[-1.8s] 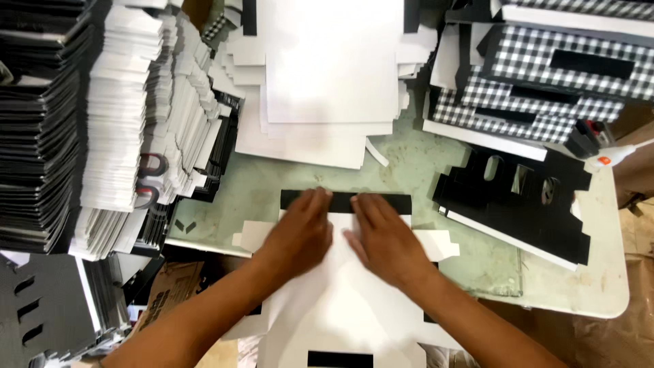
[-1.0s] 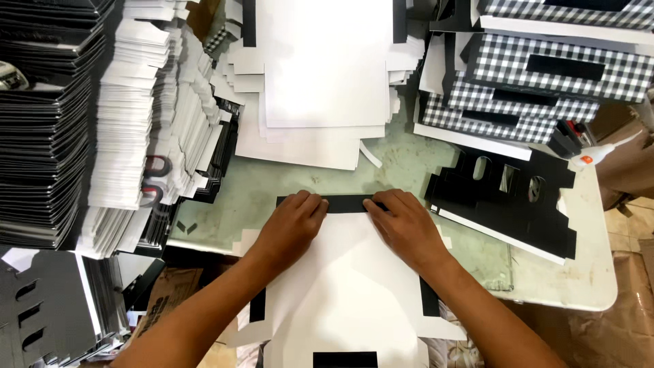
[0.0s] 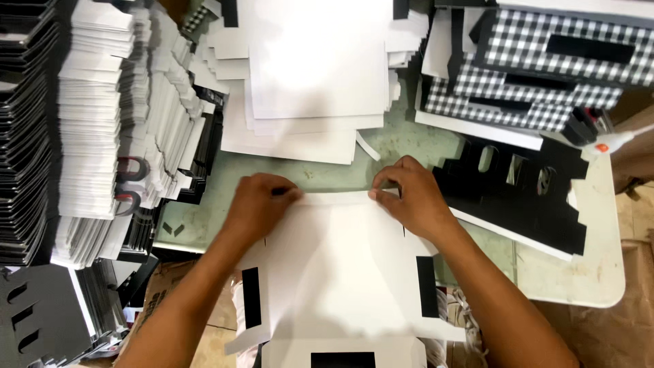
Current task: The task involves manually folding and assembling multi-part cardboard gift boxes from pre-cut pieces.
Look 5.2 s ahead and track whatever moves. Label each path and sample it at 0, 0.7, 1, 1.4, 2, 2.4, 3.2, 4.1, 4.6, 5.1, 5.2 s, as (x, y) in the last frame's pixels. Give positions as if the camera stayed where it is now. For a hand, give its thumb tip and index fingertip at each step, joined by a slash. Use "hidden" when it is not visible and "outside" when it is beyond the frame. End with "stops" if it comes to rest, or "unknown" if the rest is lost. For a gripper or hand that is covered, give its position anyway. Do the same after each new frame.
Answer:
white cardboard box blank with slot: (339, 284) (340, 287) (340, 289) (339, 287) (350, 277) (343, 188) (337, 162) (329, 174) (336, 174) stops
black cardboard insert with cutouts: (511, 192) (511, 192) (511, 192) (511, 192) (511, 192) (511, 192) (511, 192) (517, 244) (570, 250) (371, 276) (351, 267)
left hand: (296, 190)/(299, 190) (325, 227)/(331, 206) (296, 223)/(295, 209) (275, 204)/(268, 199) (286, 344)/(271, 313) (238, 272)/(242, 251) (307, 255)/(308, 232) (294, 273)/(297, 247) (318, 285)/(322, 235) (331, 284)/(360, 242) (295, 276)/(324, 231)
right hand: (378, 192)/(374, 188) (350, 220)/(344, 206) (371, 218)/(378, 204) (391, 216)/(395, 206) (426, 343)/(442, 313) (438, 252)/(460, 214) (385, 251)/(384, 225) (528, 302)/(531, 284) outside (382, 267)/(369, 255) (371, 271)/(349, 242)

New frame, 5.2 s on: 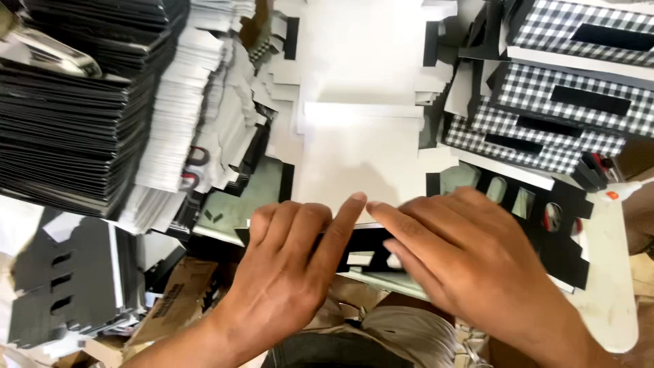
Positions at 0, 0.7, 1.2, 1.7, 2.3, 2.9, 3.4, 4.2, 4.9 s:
black cardboard insert with cutouts: (368, 250) (361, 320) (363, 322) (364, 348) (352, 336) (400, 214) (418, 235) (413, 230) (444, 232)
left hand: (326, 234)/(355, 197) (376, 326)/(328, 271) (340, 319)/(317, 314) (284, 362)/(248, 352) (293, 320)/(246, 319) (411, 286)/(336, 189) (416, 289)/(374, 206) (392, 261)/(376, 194) (435, 290)/(409, 218)
right hand: (388, 239)/(373, 209) (384, 313)/(377, 262) (386, 314)/(396, 312) (458, 357)/(484, 349) (434, 343)/(441, 337) (401, 273)/(411, 274) (403, 291)/(397, 288) (402, 280)/(405, 260) (431, 286)/(476, 240)

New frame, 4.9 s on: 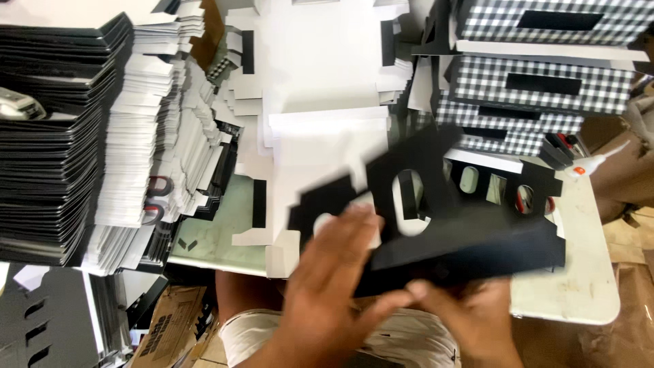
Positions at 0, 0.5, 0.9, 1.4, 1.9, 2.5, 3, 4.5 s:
black cardboard insert with cutouts: (419, 230) (432, 235) (380, 278) (352, 298) (342, 284) (407, 220) (380, 247) (390, 241)
left hand: (412, 293)/(376, 225) (379, 282)/(367, 243) (376, 311)/(348, 307) (330, 352)/(295, 342) outside/(279, 313) (357, 293)/(344, 253) (411, 299)/(362, 224) (391, 270)/(395, 262)
right hand: (413, 285)/(452, 233) (449, 255)/(481, 197) (384, 313)/(387, 287) (396, 348)/(383, 299) (428, 301)/(437, 277) (450, 277)/(460, 218) (412, 285)/(396, 252) (389, 271)/(393, 260)

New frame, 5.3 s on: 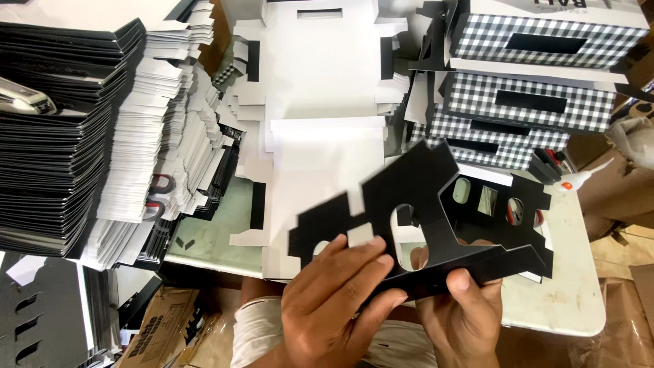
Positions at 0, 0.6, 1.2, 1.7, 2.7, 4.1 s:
black cardboard insert with cutouts: (399, 245) (402, 246) (419, 244) (419, 255) (451, 243) (410, 262)
left hand: (403, 288)/(389, 264) (393, 281)/(376, 248) (382, 281)/(356, 243) (381, 290)/(359, 262) (388, 298)/(374, 256) (373, 298)/(346, 221)
right hand: (457, 276)/(465, 251) (434, 264)/(453, 229) (409, 283)/(412, 241) (410, 290)/(409, 259) (450, 289)/(449, 275) (465, 307)/(457, 300)

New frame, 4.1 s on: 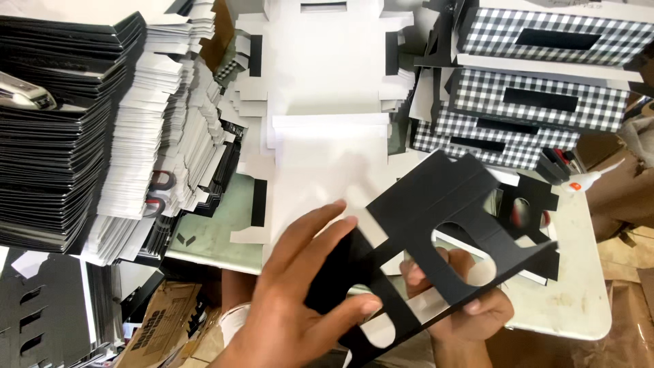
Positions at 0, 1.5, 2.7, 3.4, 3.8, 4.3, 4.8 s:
black cardboard insert with cutouts: (414, 261) (401, 274) (407, 269) (445, 264) (437, 251) (403, 217) (334, 226)
left hand: (375, 298)/(349, 219) (405, 319)/(394, 232) (418, 337)/(381, 202) (405, 296)/(422, 250) (391, 320)/(384, 229) (378, 273)/(348, 217) (324, 247)/(313, 223)
right hand: (469, 307)/(461, 300) (409, 311)/(410, 293) (435, 312)/(414, 290) (461, 293)/(467, 279) (475, 276)/(480, 259) (452, 240)/(415, 205) (386, 231)/(428, 190)

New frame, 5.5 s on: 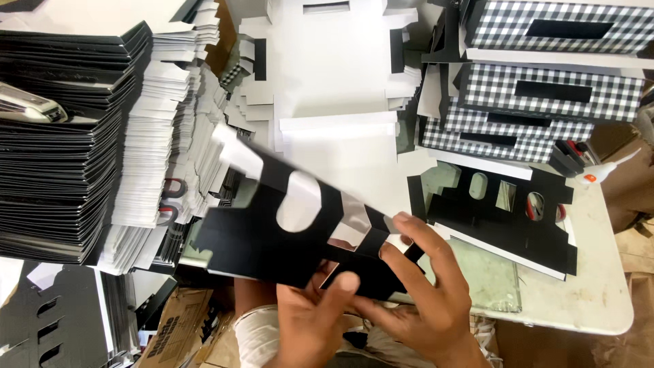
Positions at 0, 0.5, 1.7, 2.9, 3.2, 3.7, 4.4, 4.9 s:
black cardboard insert with cutouts: (322, 233) (328, 227) (331, 183) (327, 182) (328, 180) (331, 189) (342, 203) (342, 203)
left hand: (349, 275)/(326, 234) (328, 269)/(318, 236) (315, 221)/(309, 218) (339, 207)/(331, 225) (332, 229)/(328, 199) (297, 262)/(296, 218) (316, 272)/(314, 236) (307, 259)/(310, 247)
right hand: (347, 289)/(384, 250) (355, 278)/(387, 246) (356, 225)/(346, 215) (366, 204)/(371, 188) (366, 206)/(372, 189) (330, 269)/(316, 219) (335, 258)/(323, 235) (333, 255)/(331, 247)

